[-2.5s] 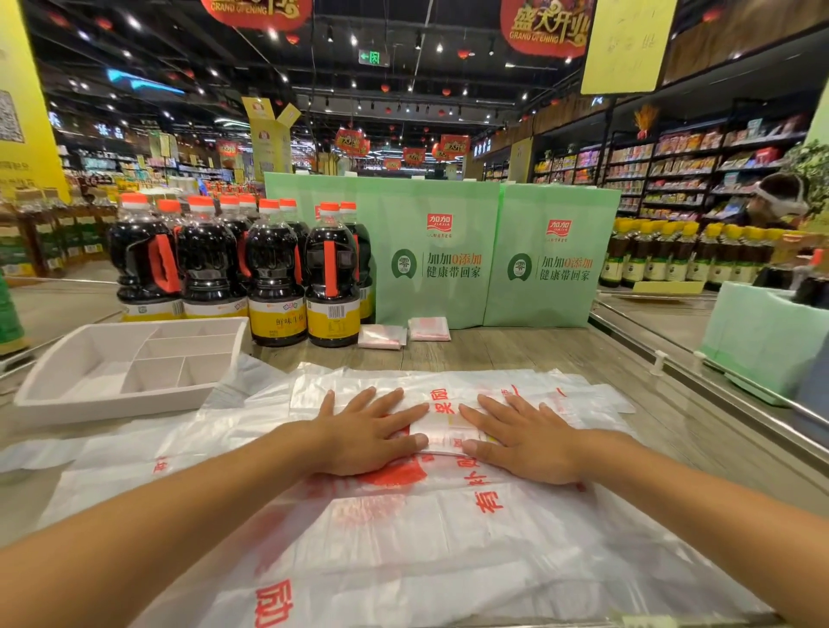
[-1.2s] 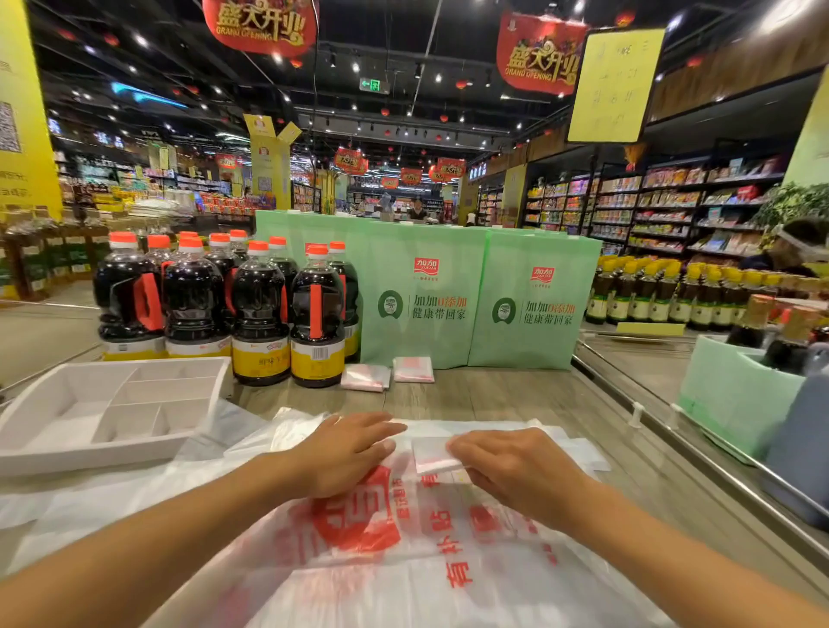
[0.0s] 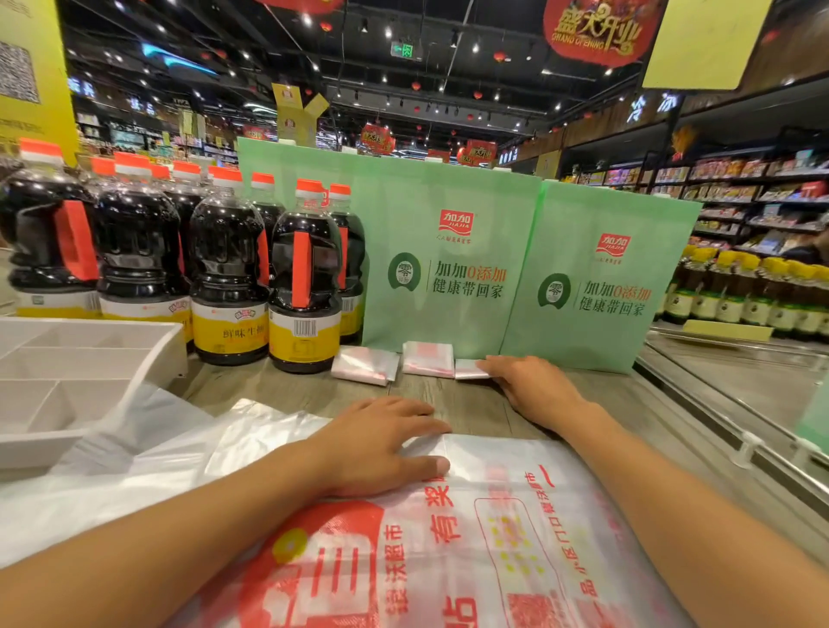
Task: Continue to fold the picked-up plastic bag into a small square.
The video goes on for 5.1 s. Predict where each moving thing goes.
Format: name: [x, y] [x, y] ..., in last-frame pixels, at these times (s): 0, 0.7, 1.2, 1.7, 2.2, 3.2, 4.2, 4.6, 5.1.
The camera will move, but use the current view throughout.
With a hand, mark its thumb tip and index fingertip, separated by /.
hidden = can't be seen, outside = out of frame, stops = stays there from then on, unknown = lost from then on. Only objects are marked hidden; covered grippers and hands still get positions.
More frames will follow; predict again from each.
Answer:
white plastic bag with red print: [421, 550] [421, 550] [421, 550] [421, 550] [421, 550] [447, 527] [489, 518] [493, 527] [472, 528]
left hand: [446, 460]/[450, 420] [448, 425]/[447, 397] [411, 552]/[426, 457] outside/[385, 612] outside/[412, 582] outside/[391, 621] outside/[221, 575] outside [219, 569]/[212, 601]
right hand: [500, 376]/[479, 362] [494, 377]/[491, 339] [539, 499]/[520, 397] outside/[488, 607] outside/[529, 586] outside outside outside outside

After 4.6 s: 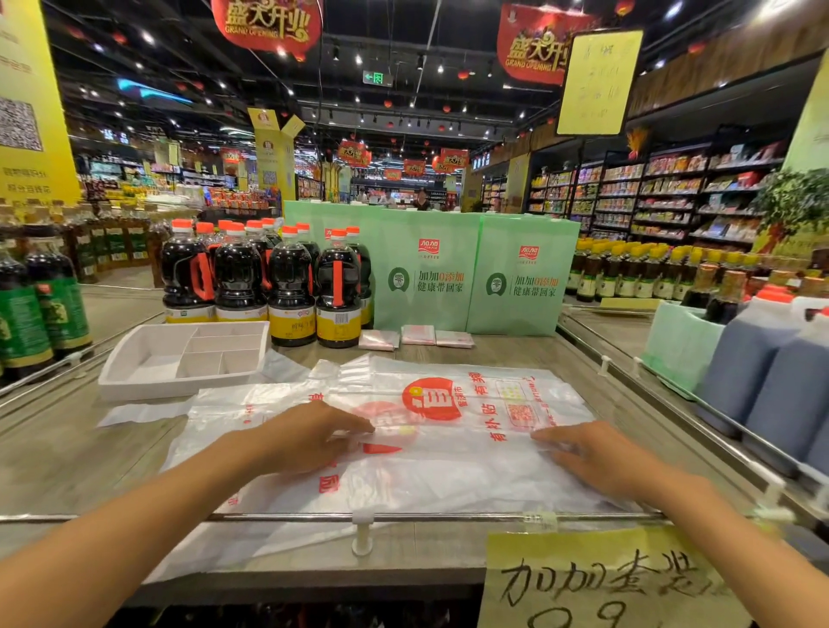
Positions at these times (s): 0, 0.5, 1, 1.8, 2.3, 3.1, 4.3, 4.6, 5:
white plastic bag with red print: [457, 407] [447, 409] [440, 400] [449, 397] [442, 398] [441, 404] [438, 399] [440, 405] [444, 408]
left hand: [352, 441]/[376, 428] [340, 403]/[340, 412] [325, 407]/[335, 410] [413, 414]/[423, 401] [407, 415]/[417, 395] [381, 416]/[372, 388] [396, 422]/[411, 405] [390, 405]/[404, 402] [390, 388]/[407, 377]
right hand: [539, 451]/[527, 436] [541, 419]/[540, 426] [530, 406]/[550, 415] [516, 389]/[519, 391] [479, 441]/[462, 413] [519, 445]/[510, 417] [487, 422]/[471, 407] [500, 409]/[484, 412] [505, 396]/[494, 391]

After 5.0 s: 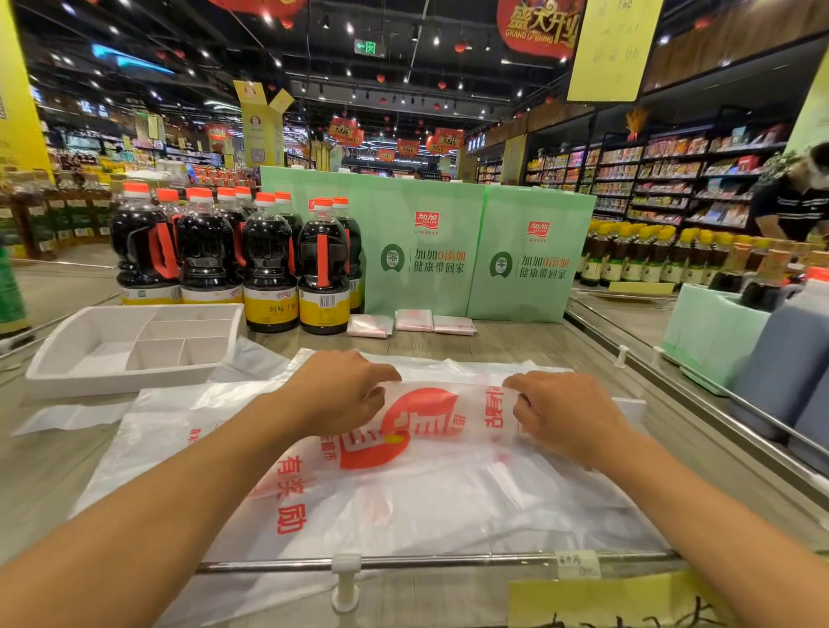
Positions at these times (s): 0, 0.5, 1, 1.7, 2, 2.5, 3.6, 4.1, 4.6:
left hand: [382, 384]/[403, 371] [402, 397]/[400, 394] [401, 399]/[394, 386] [347, 397]/[328, 371] [329, 396]/[314, 369] [356, 393]/[361, 358] [394, 411]/[392, 401] [373, 390]/[392, 374] [381, 390]/[389, 371]
right hand: [518, 394]/[504, 387] [496, 405]/[489, 405] [489, 420]/[482, 395] [500, 427]/[498, 396] [515, 429]/[518, 398] [520, 428]/[522, 398] [527, 437]/[517, 406] [550, 398]/[545, 390] [545, 411]/[533, 368]

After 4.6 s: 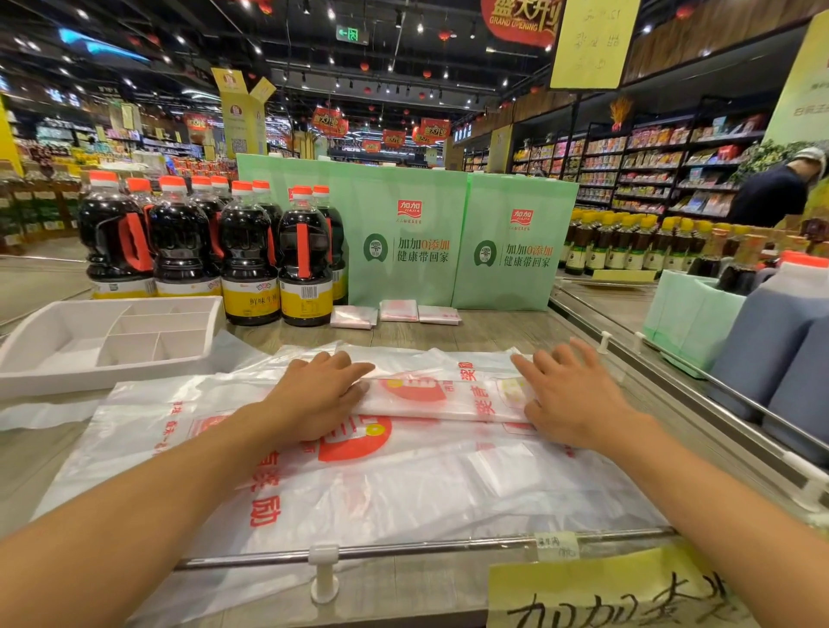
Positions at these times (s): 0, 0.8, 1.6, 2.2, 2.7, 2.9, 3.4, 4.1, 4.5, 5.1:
white plastic bag with red print: [438, 395] [432, 396] [428, 394] [417, 377] [424, 393] [426, 392] [431, 391] [448, 383] [451, 386] [453, 388]
left hand: [364, 380]/[372, 362] [378, 406]/[382, 377] [314, 406]/[322, 377] [252, 396]/[273, 355] [253, 397]/[268, 379] [251, 397]/[270, 380] [228, 379]/[247, 378] [274, 358]/[289, 356] [311, 385]/[327, 383] [324, 396]/[323, 341]
right hand: [529, 397]/[517, 355] [497, 415]/[489, 386] [520, 407]/[521, 386] [336, 375]/[332, 335] [303, 409]/[301, 377] [311, 407]/[303, 374] [320, 410]/[309, 377] [384, 398]/[394, 369] [395, 405]/[410, 374] [394, 407]/[409, 375]

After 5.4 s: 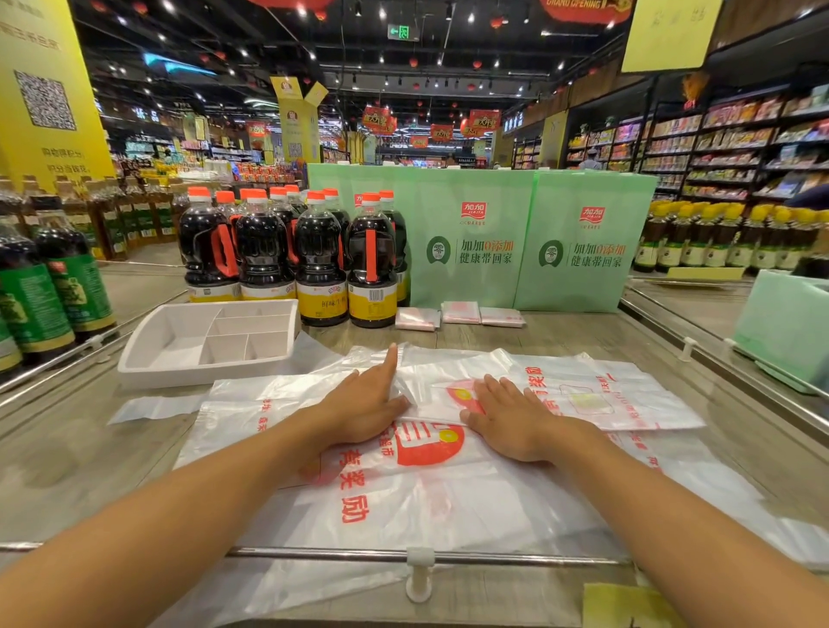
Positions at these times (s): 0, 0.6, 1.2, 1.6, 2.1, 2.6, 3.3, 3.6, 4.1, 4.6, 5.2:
white plastic bag with red print: [525, 396] [524, 396] [525, 396] [520, 393] [518, 393] [515, 389] [509, 385] [502, 381] [500, 265] [453, 396] [458, 400]
left hand: [408, 398]/[398, 342] [414, 394]/[410, 365] [424, 407]/[432, 377] [418, 406]/[432, 376] [392, 429]/[410, 391] [386, 412]/[417, 394] [400, 394]/[420, 391] [405, 386]/[429, 381] [457, 349]/[481, 324] [448, 493]/[488, 462] [446, 509]/[489, 466]
right hand: [463, 411]/[476, 379] [463, 411]/[475, 379] [463, 412]/[467, 381] [466, 411]/[469, 375] [545, 428]/[528, 387] [557, 418]/[529, 405] [534, 401]/[528, 380] [559, 394]/[546, 394] [547, 218]/[539, 196] [463, 391]/[441, 365] [462, 379]/[446, 359]

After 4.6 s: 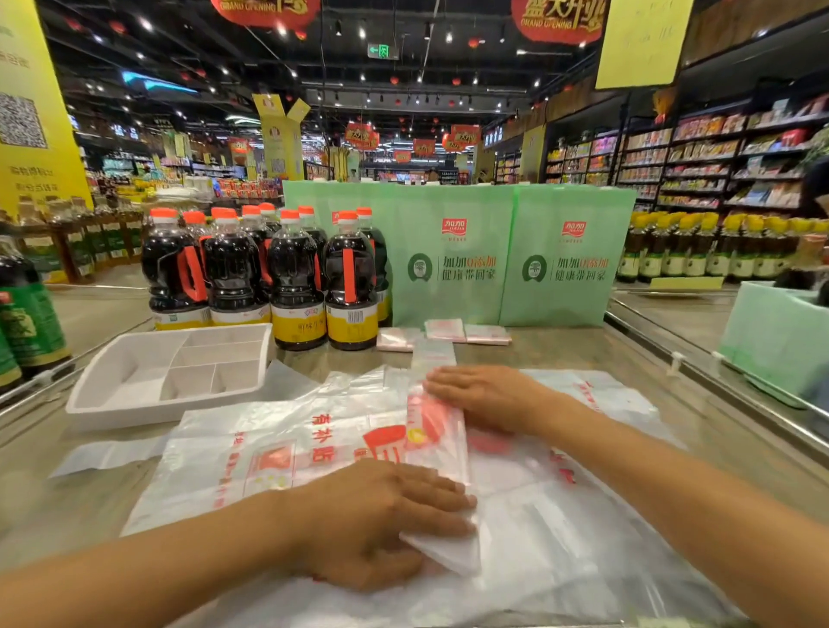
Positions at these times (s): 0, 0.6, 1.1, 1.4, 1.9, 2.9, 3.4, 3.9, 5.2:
left hand: [432, 543]/[475, 506] [430, 565]/[477, 510] [432, 555]/[477, 498] [404, 509]/[434, 450] [412, 524]/[429, 462] [412, 548]/[428, 488] [416, 513]/[423, 467] [421, 485]/[425, 485] [420, 484]/[437, 438]
right hand: [448, 419]/[424, 392] [446, 406]/[430, 384] [449, 406]/[436, 376] [484, 404]/[468, 352] [500, 558]/[476, 463] [482, 555]/[459, 487] [479, 536]/[466, 493] [482, 484]/[475, 490] [481, 490]/[458, 439]

